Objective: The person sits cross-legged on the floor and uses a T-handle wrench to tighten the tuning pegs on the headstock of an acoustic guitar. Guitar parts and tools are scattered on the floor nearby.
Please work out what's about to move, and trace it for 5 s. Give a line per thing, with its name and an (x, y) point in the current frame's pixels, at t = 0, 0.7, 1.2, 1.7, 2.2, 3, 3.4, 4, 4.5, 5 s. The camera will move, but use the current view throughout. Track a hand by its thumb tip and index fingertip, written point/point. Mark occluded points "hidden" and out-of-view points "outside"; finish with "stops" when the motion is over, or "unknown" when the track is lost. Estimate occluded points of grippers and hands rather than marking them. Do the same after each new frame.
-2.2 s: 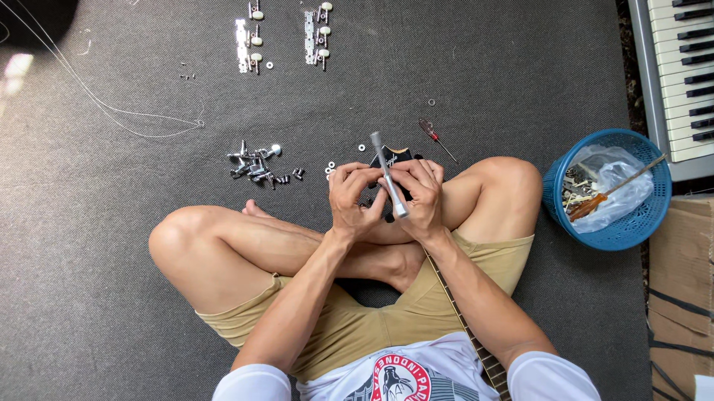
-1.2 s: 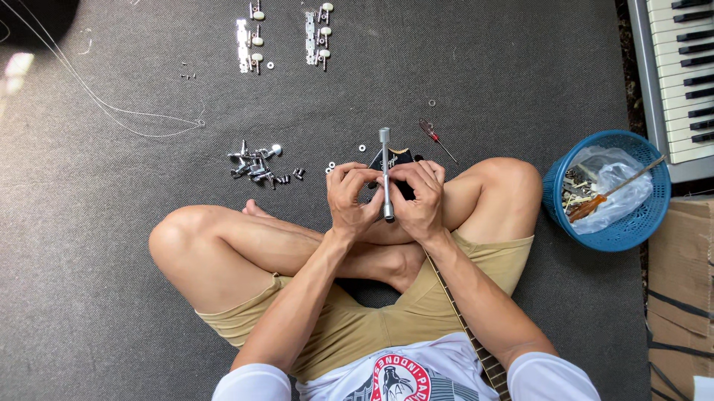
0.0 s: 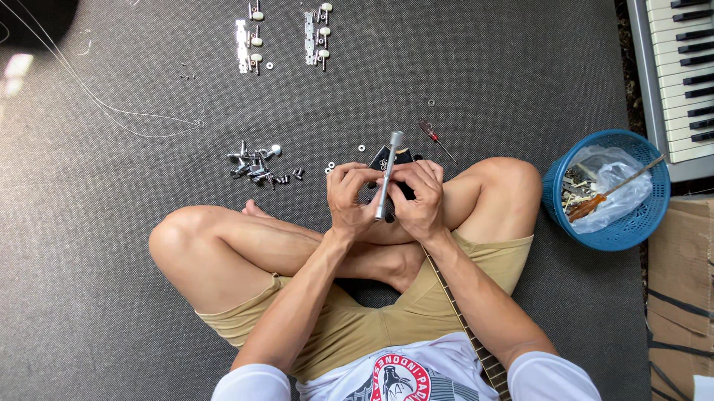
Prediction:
silver three-way socket wrench: (388, 175) (389, 176) (390, 176) (387, 177) (388, 178) (391, 179) (411, 174) (431, 163) (454, 170) (411, 196)
left hand: (383, 179)/(382, 178) (385, 183)/(383, 179) (384, 184)/(384, 177) (384, 184)/(380, 182) (383, 182)/(380, 179) (382, 180)/(380, 181) (372, 176)/(376, 169) (384, 183)/(386, 177) (388, 182)/(381, 179) (354, 170)/(355, 168)
right hand: (381, 179)/(385, 180) (381, 177)/(380, 173) (383, 179)/(383, 176) (378, 179)/(384, 179) (381, 180)/(389, 182) (380, 179)/(387, 182) (399, 172)/(397, 172) (415, 164)/(414, 161) (448, 169)/(443, 165) (392, 184)/(391, 178)

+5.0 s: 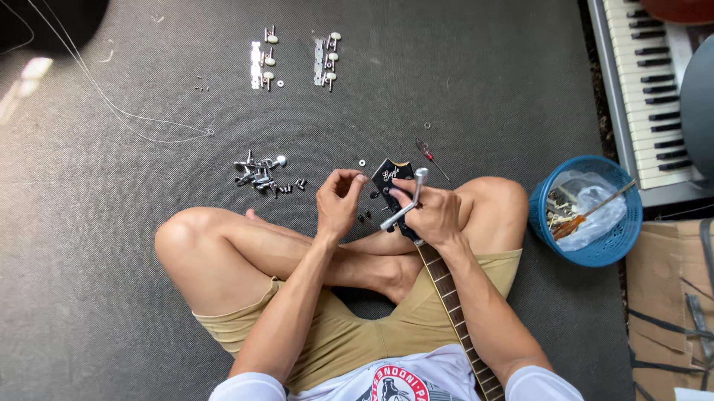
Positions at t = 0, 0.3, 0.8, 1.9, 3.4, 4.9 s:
silver three-way socket wrench: (414, 202) (395, 202) (388, 196) (392, 191) (399, 191) (420, 196)
left hand: (360, 176)/(361, 175) (371, 185)/(369, 183) (373, 189)/(373, 187) (377, 187)/(377, 186) (372, 182)/(374, 184) (381, 210)/(384, 195)
right hand: (397, 189)/(396, 184) (387, 198)/(395, 194) (392, 202)/(389, 186) (395, 195)/(396, 181) (373, 190)/(377, 187) (385, 202)/(388, 193)

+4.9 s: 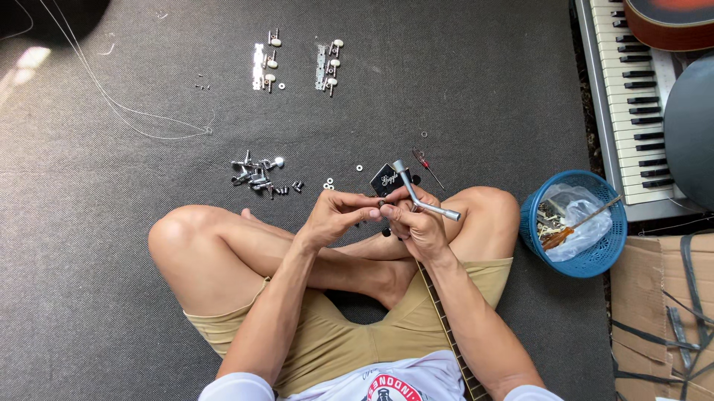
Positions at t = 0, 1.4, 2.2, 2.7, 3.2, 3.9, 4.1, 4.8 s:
silver three-way socket wrench: (417, 203) (447, 189) (461, 182) (419, 176) (406, 174) (407, 169) (409, 166) (397, 172)
left hand: (379, 215)/(383, 200) (352, 207)/(352, 208) (352, 213)/(348, 213) (375, 177)/(373, 172) (397, 189)/(393, 192) (395, 184)/(392, 196) (393, 186)/(389, 197) (395, 192)/(389, 195)
right hand: (383, 207)/(386, 199) (443, 180)/(423, 167) (476, 144)/(453, 178) (407, 137)/(407, 177) (400, 187)/(411, 176) (407, 180)/(418, 183) (407, 178)/(417, 187) (396, 188)/(398, 194)

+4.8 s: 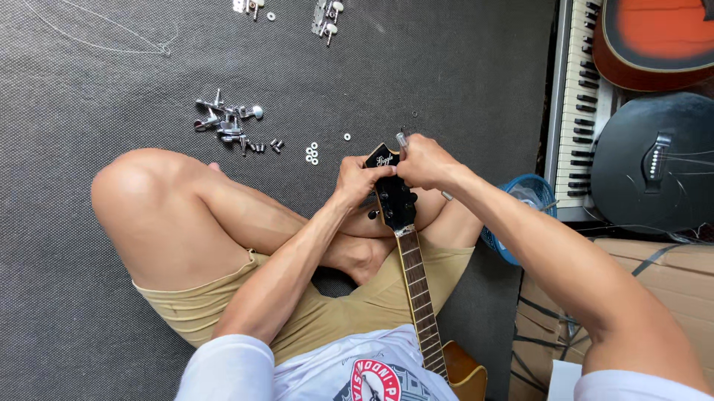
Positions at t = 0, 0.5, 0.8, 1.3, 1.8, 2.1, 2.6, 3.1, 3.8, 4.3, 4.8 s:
silver three-way socket wrench: (408, 154) (406, 152) (405, 152) (395, 165) (411, 161) (417, 156) (415, 155) (414, 153) (414, 151) (428, 154) (423, 159)
left hand: (391, 172)/(383, 173) (389, 172)/(383, 171) (386, 172)/(382, 170) (385, 173)/(381, 173) (394, 174)/(388, 175) (404, 168)/(395, 172) (400, 169)/(391, 175) (398, 171)/(389, 175) (399, 169)/(388, 175) stops
right hand: (404, 171)/(405, 177) (401, 163)/(403, 169) (401, 166)/(400, 170) (402, 174)/(398, 175) (421, 168)/(422, 168) (415, 167)/(419, 170) (411, 165)/(414, 175) (413, 163)/(419, 173) (415, 164)/(423, 174) (416, 159)/(409, 166) (407, 156)/(399, 176)

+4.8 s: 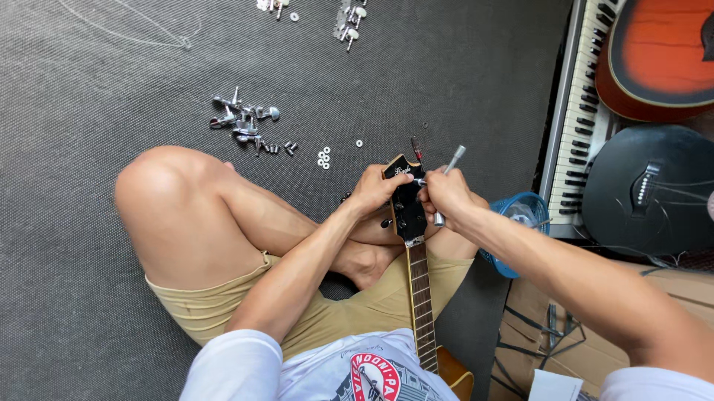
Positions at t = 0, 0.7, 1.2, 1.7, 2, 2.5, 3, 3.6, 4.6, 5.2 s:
silver three-way socket wrench: (443, 178) (444, 175) (445, 174) (440, 172) (437, 172) (429, 168) (425, 179) (444, 176) (433, 177) (464, 180)
right hand: (427, 174)/(418, 193) (423, 174)/(425, 176) (422, 175)/(420, 179) (414, 171)/(415, 173) (413, 172)/(411, 173) (418, 175)/(418, 181) (434, 184)/(435, 177) (446, 185)/(450, 188) (439, 188)/(437, 190) (478, 183)/(453, 177)

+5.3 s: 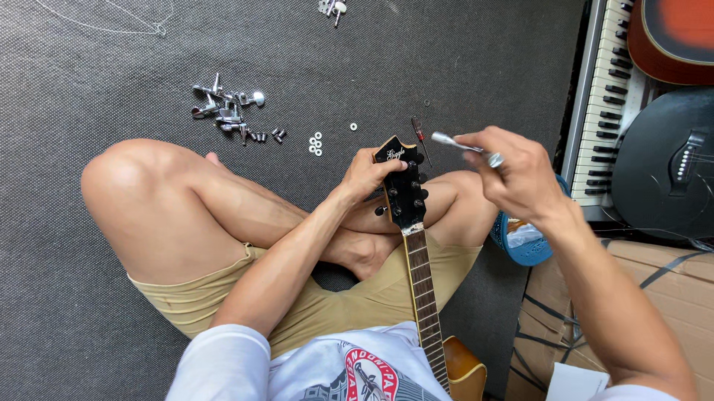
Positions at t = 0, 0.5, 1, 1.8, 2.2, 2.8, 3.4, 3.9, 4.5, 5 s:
silver three-way socket wrench: (471, 149) (475, 198) (456, 168) (435, 161) (424, 150) (419, 152) (415, 170) (430, 169) (446, 165) (438, 161)
left hand: (410, 167)/(402, 167) (409, 168)/(415, 163) (412, 165)/(410, 160) (399, 153)/(397, 140) (400, 162)/(397, 141) (405, 167)/(395, 144) (405, 168)/(395, 144) (402, 172)/(396, 124) (405, 163)/(407, 130) (403, 164)/(412, 157)
right hand: (471, 152)/(453, 142) (468, 195)/(469, 188) (453, 173)/(453, 171) (437, 164)/(432, 156) (431, 159)/(429, 170) (424, 159)/(426, 167) (436, 176)/(428, 174) (429, 170)/(424, 171) (441, 174)/(449, 175) (429, 160)/(433, 170)

